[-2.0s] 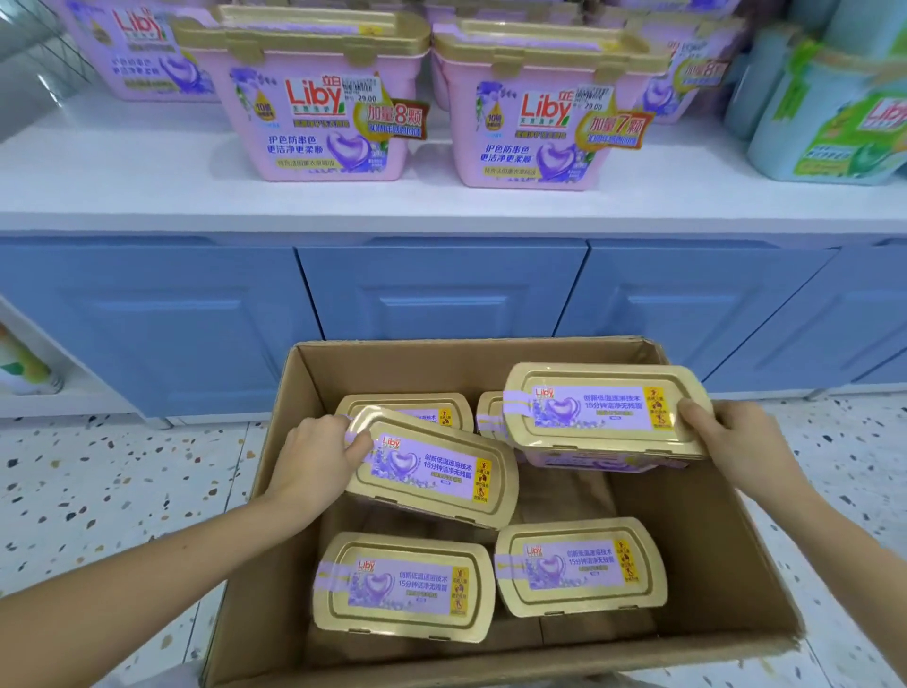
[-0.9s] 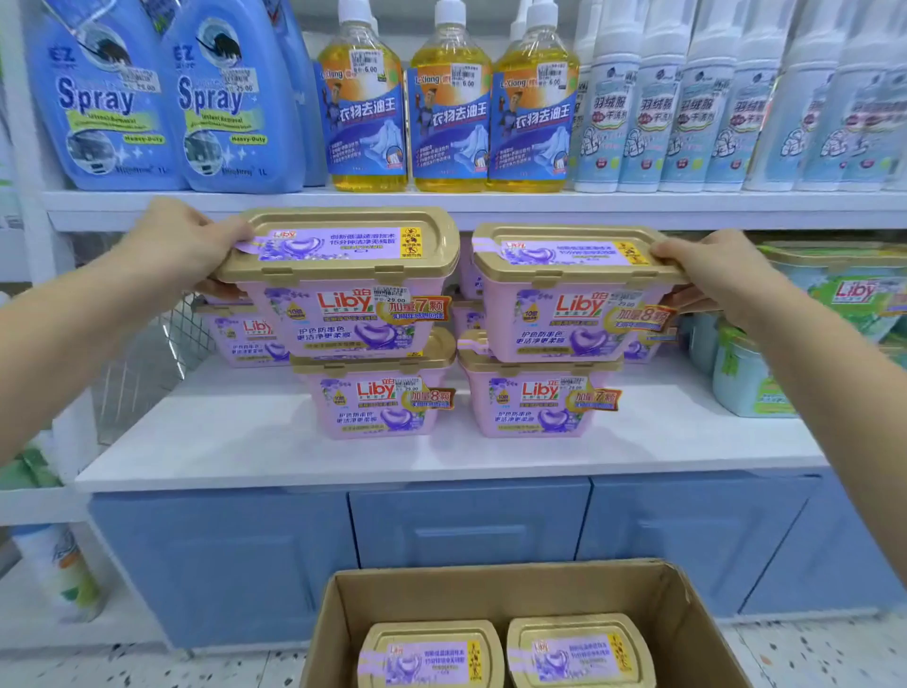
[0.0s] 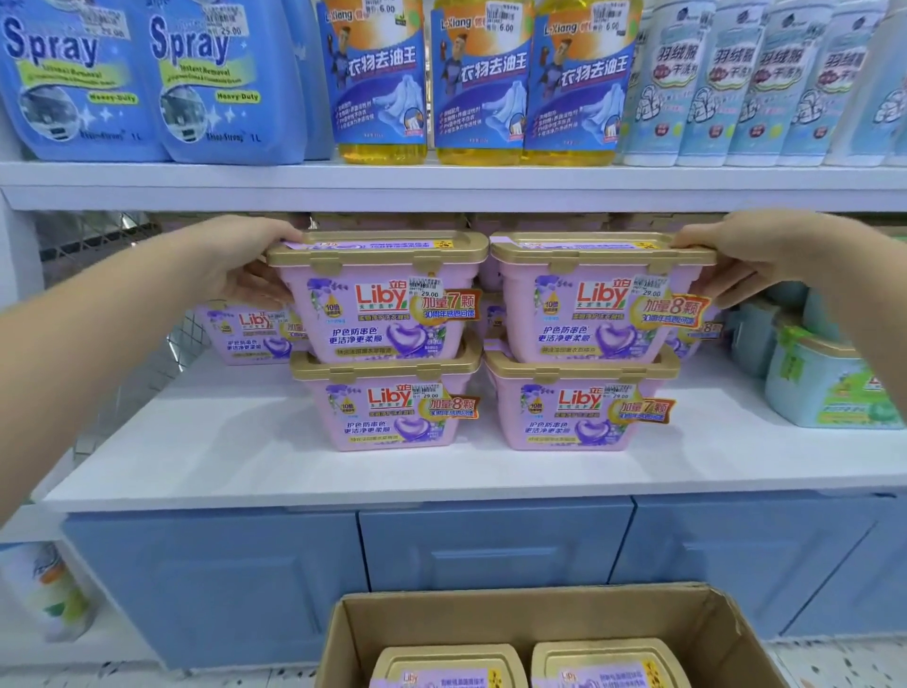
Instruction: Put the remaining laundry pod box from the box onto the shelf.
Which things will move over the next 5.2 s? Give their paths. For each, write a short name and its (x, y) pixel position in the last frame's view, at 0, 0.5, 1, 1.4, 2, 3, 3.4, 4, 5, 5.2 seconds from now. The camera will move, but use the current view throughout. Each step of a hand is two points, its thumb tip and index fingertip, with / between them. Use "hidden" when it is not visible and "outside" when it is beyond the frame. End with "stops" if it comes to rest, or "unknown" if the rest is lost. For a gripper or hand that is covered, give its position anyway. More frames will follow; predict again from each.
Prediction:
pink laundry pod box with gold lid: (380, 295) (374, 297) (375, 294) (433, 288) (514, 269) (534, 273) stops
pink laundry pod box with gold lid: (595, 298) (596, 296) (590, 297) (637, 291) (695, 270) (708, 275) stops
pink laundry pod box with gold lid: (387, 401) (387, 401) (390, 400) (453, 383) (520, 355) (517, 348) stops
pink laundry pod box with gold lid: (578, 403) (578, 403) (578, 403) (629, 387) (676, 358) (688, 351) stops
pink laundry pod box with gold lid: (448, 670) (448, 670) (448, 670) (448, 670) (448, 670) (448, 670) (448, 670) outside (466, 667) (430, 580)
pink laundry pod box with gold lid: (609, 667) (609, 667) (609, 667) (609, 667) (609, 667) (609, 667) (609, 667) (611, 681) (692, 610) (703, 524)
left hand: (303, 237)/(302, 261) (308, 399)/(294, 387) (376, 430)/(351, 422) (437, 409)/(420, 399) (497, 377)/(471, 373) (426, 483)/(394, 440) outside/(399, 648) (395, 686)/outside (385, 653)/outside (330, 565)/(335, 608)
right hand: (664, 241)/(678, 274) (674, 395)/(667, 403) (581, 434)/(608, 409) (643, 412)/(657, 394) (685, 386)/(696, 371) (748, 488)/(760, 449) (694, 677)/(690, 628) (658, 671)/(674, 681) (766, 576)/(792, 632) (789, 485)/(800, 524)

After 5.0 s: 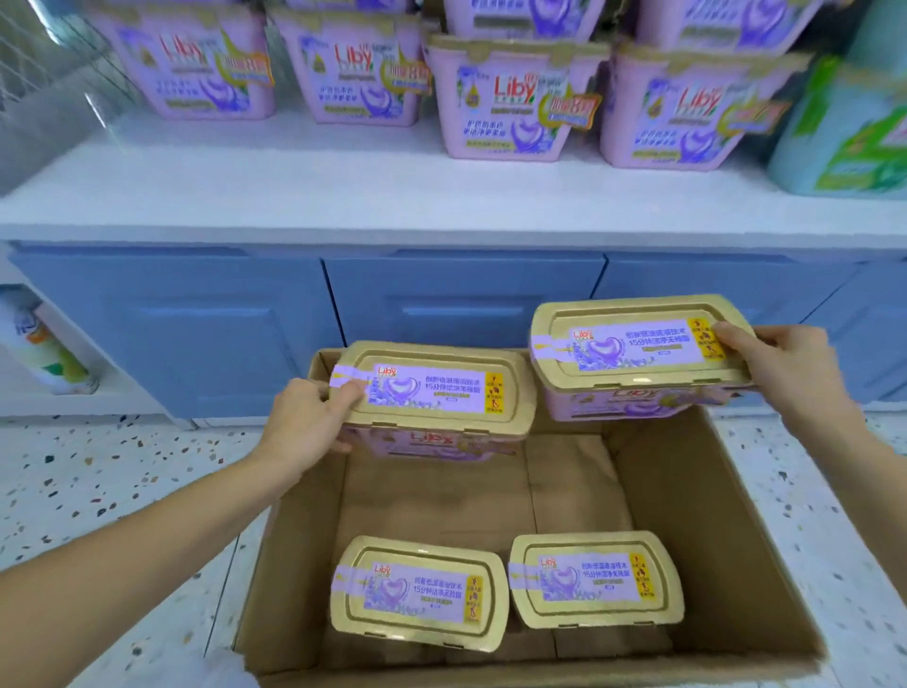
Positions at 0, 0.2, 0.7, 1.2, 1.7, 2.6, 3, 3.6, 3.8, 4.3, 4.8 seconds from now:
pink laundry pod box with gold lid: (432, 399) (397, 314) (326, 143) (369, 145) (366, 142) (363, 176) stops
pink laundry pod box with gold lid: (641, 356) (669, 273) (610, 154) (585, 150) (586, 150) (570, 184) stops
pink laundry pod box with gold lid: (419, 593) (419, 593) (419, 593) (419, 593) (419, 593) (419, 593) (420, 592) (435, 543) (438, 467) (322, 281) outside
pink laundry pod box with gold lid: (595, 579) (595, 579) (595, 579) (595, 579) (595, 579) (595, 579) (593, 578) (611, 563) (626, 507) (648, 292) (691, 14)
left hand: (357, 376)/(355, 407) (291, 280)/(300, 318) (212, 81)/(218, 114) (268, 66)/(271, 96) (264, 61)/(267, 87) (389, 508)/(373, 481) (377, 570)/(366, 580) (384, 497)/(349, 529) (370, 430)/(336, 472) (217, 222)/(211, 267) outside
right hand: (717, 313)/(727, 358) (769, 213)/(767, 253) (707, 67)/(723, 121) (680, 49)/(661, 105) (693, 71)/(667, 112) (627, 531)/(641, 519) (627, 554)/(644, 566) (655, 514)/(688, 552) (686, 463)/(713, 508) (753, 230)/(762, 295) outside

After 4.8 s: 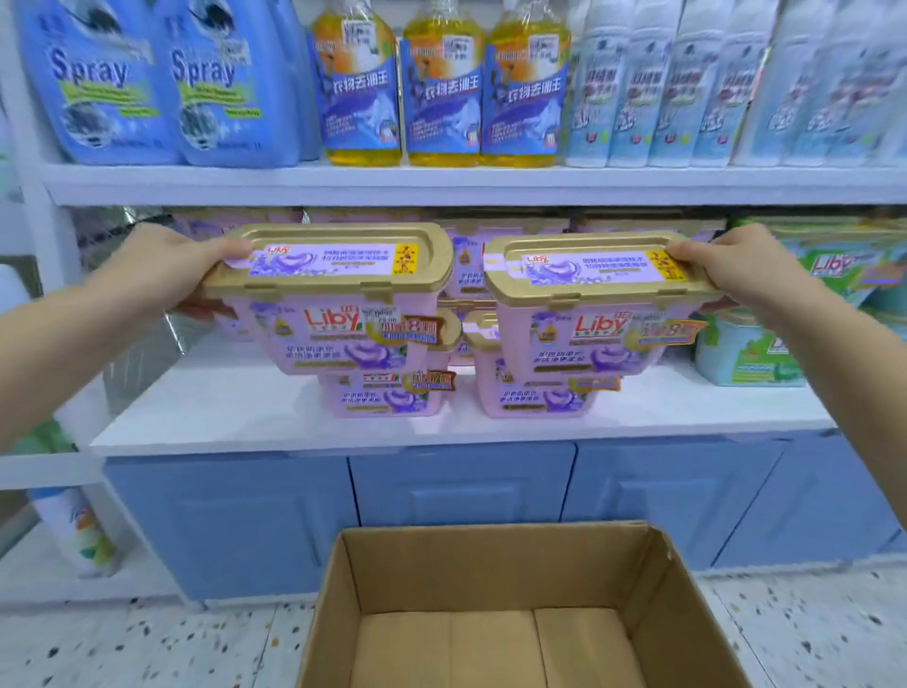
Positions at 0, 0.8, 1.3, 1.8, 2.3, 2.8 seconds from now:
pink laundry pod box with gold lid: (385, 389) (385, 389) (385, 389) (391, 379) (259, 379) (219, 361)
pink laundry pod box with gold lid: (539, 390) (539, 390) (539, 390) (556, 380) (430, 379) (373, 353)
pink laundry pod box with gold lid: (337, 295) (376, 282) (373, 284) (386, 285) (236, 284) (190, 275)
pink laundry pod box with gold lid: (598, 302) (564, 288) (569, 285) (576, 284) (437, 284) (375, 269)
left hand: (255, 243)/(240, 267) (316, 231)/(302, 248) (312, 362)/(303, 365) (359, 393)/(322, 386) (230, 397)/(203, 387) (187, 377)/(170, 363)
right hand: (659, 242)/(675, 274) (614, 212)/(629, 245) (615, 396)/(608, 373) (552, 404)/(568, 391) (423, 401)/(449, 388) (372, 372)/(395, 362)

